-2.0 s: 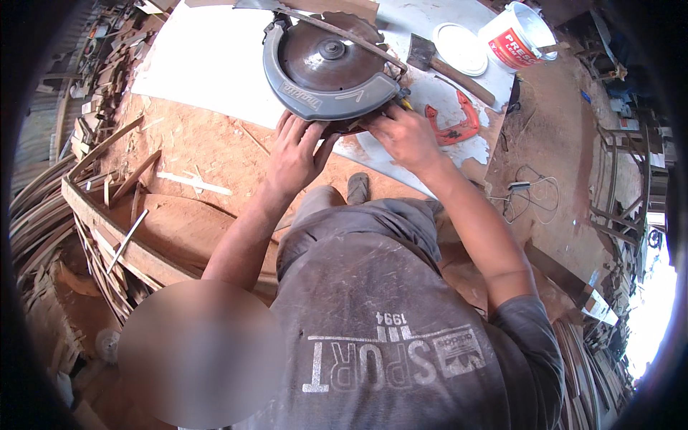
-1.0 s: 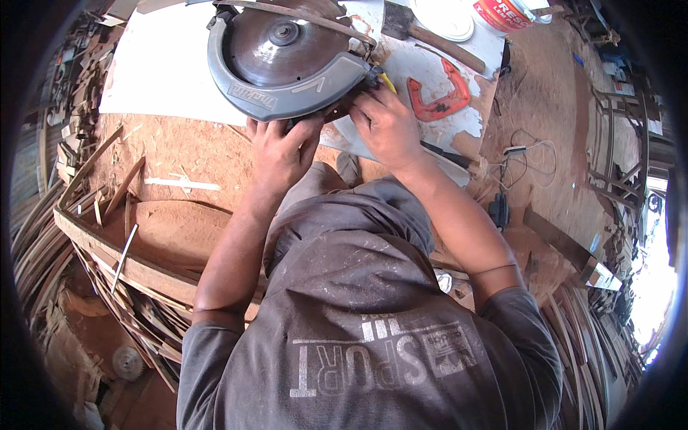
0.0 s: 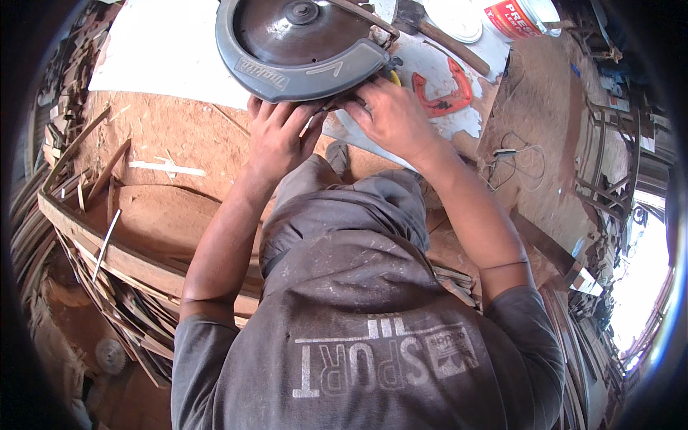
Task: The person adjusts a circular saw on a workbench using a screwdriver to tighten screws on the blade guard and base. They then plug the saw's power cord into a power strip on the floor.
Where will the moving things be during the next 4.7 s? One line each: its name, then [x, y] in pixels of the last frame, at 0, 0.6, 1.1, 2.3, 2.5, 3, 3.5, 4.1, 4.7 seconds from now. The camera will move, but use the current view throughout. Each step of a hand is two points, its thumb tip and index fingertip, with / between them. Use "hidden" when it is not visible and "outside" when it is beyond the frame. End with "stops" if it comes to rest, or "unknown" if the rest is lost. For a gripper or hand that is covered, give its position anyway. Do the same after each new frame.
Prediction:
grey and orange circular saw: [301, 45] [302, 42] [305, 42] [309, 35] [311, 31] [312, 34] [307, 35] [305, 33] [311, 35]
left hand: [318, 118]/[322, 105] [321, 118]/[319, 110] [319, 117]/[324, 104] [326, 119]/[327, 107] [327, 117]/[327, 106] [325, 106]/[326, 94] [325, 101]/[326, 79] [319, 100]/[319, 81] [320, 111]/[321, 97]
right hand: [347, 104]/[351, 94] [343, 97]/[352, 88] [348, 94]/[361, 92] [339, 103]/[359, 110] [334, 102]/[354, 103] [344, 104]/[356, 94] [336, 108]/[354, 99] [337, 106]/[346, 89] [342, 99]/[349, 84]

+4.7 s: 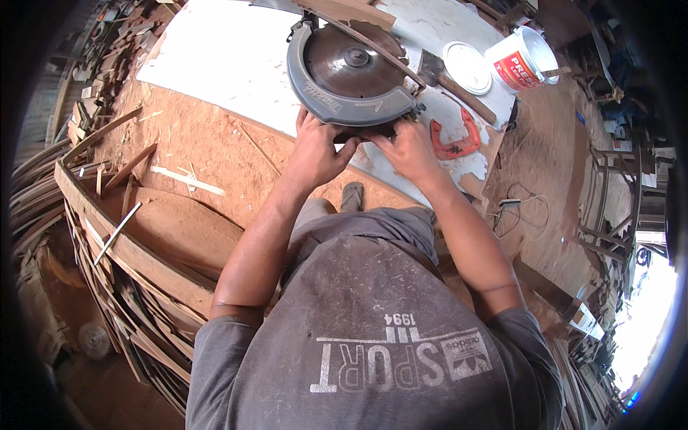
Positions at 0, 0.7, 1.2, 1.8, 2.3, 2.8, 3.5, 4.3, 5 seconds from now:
grey and orange circular saw: [353, 77] [354, 75] [350, 76] [345, 78] [348, 75] [350, 74] [348, 76] [333, 79] [319, 78]
left hand: [353, 143]/[355, 131] [354, 140]/[357, 126] [351, 140]/[356, 123] [353, 139]/[357, 122] [349, 141]/[351, 132] [350, 141]/[353, 131] [348, 144]/[360, 133] [339, 145]/[357, 132] [326, 144]/[346, 135]
right hand: [372, 135]/[379, 124] [372, 146]/[380, 136] [389, 131]/[395, 123] [376, 130]/[377, 119] [374, 128]/[375, 116] [375, 126]/[376, 113] [369, 133]/[374, 115] [469, 150]/[471, 149] [455, 152]/[457, 148]

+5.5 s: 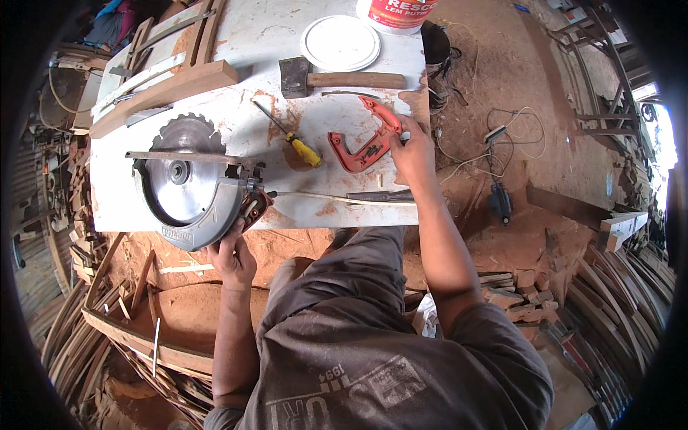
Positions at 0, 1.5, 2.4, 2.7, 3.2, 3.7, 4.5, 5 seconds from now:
grey and orange circular saw: [189, 189] [205, 175] [219, 163] [218, 161] [206, 168] [202, 171] [214, 165] [209, 162]
yellow-handled screwdriver: [292, 140] [292, 140] [292, 140] [292, 140] [292, 140] [292, 140] [342, 233] [253, 264]
left hand: [234, 232]/[241, 222] [250, 228]/[252, 213] [255, 224]/[254, 216] [255, 225]/[252, 217] [252, 222]/[251, 213] [247, 224]/[247, 213] [254, 225]/[253, 213] [253, 222]/[251, 212]
right hand: [394, 132]/[401, 117] [341, 175]/[343, 167] [266, 207]/[276, 189] [271, 202]/[281, 195] [401, 163]/[409, 165] [385, 159]/[385, 152] [372, 219]/[369, 191] [292, 246]/[279, 227]

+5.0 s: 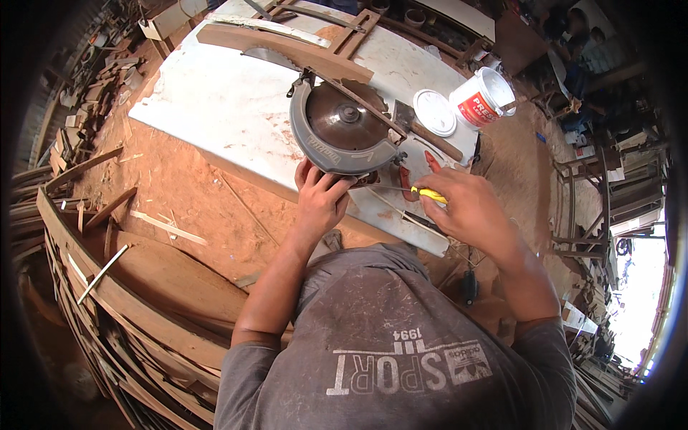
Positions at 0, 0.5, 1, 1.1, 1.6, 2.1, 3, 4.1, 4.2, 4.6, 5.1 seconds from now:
yellow-handled screwdriver: [419, 191] [403, 183] [386, 177] [390, 174] [386, 173] [390, 170] [384, 168] [407, 168] stops
left hand: [343, 191]/[353, 181] [345, 192]/[354, 181] [349, 192]/[356, 181] [349, 191]/[356, 179] [348, 189]/[347, 181] [343, 187]/[343, 178] [352, 190]/[345, 181] [358, 192]/[357, 182] stops
right hand: [428, 199]/[423, 185] [411, 200]/[408, 188] [412, 188]/[411, 172] [409, 185]/[411, 169] [407, 188]/[413, 172] [413, 180]/[414, 166] [412, 172]/[412, 161] [414, 178]/[420, 169] [411, 174]/[413, 161] [414, 168]/[422, 172] [407, 167]/[415, 162]

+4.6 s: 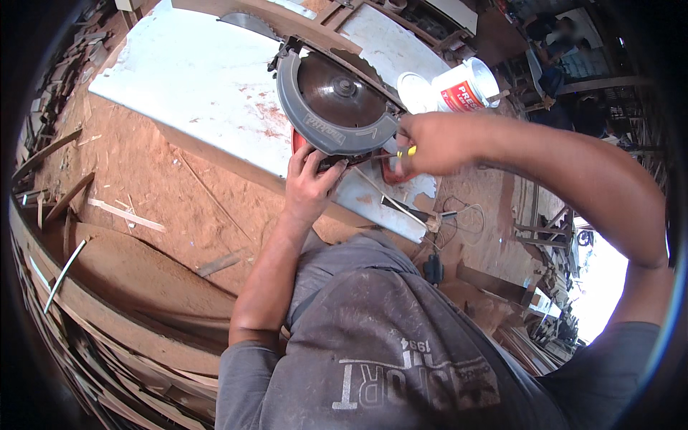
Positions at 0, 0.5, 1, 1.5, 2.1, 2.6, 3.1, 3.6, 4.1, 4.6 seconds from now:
right hand: [414, 152]/[420, 157] [408, 151]/[414, 146] [423, 171]/[419, 159] [421, 173]/[406, 160] [416, 168]/[419, 157] [412, 172]/[418, 157] [424, 170]/[422, 151] [409, 159]/[420, 159] [416, 169]/[414, 152] [427, 173]/[421, 162]

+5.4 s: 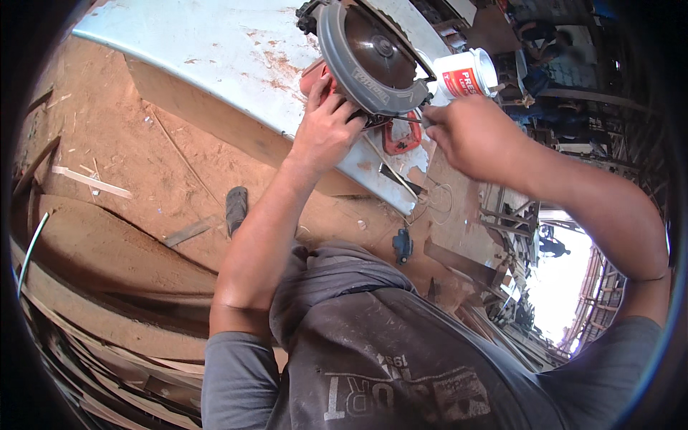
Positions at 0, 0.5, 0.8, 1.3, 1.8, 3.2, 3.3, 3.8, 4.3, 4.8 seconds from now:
yellow-handled screwdriver: [427, 121] [430, 121] [434, 124] [433, 127] [429, 123] [451, 137] [449, 137] [452, 136] [446, 126] [431, 108]
right hand: [439, 136]/[434, 117] [455, 143]/[443, 118] [434, 127]/[448, 141] [444, 142]/[444, 122] [452, 147]/[437, 120] [450, 145]/[446, 127] [449, 144]/[444, 129] [450, 143]/[446, 126] [454, 132]/[444, 117] [457, 105]/[441, 98]

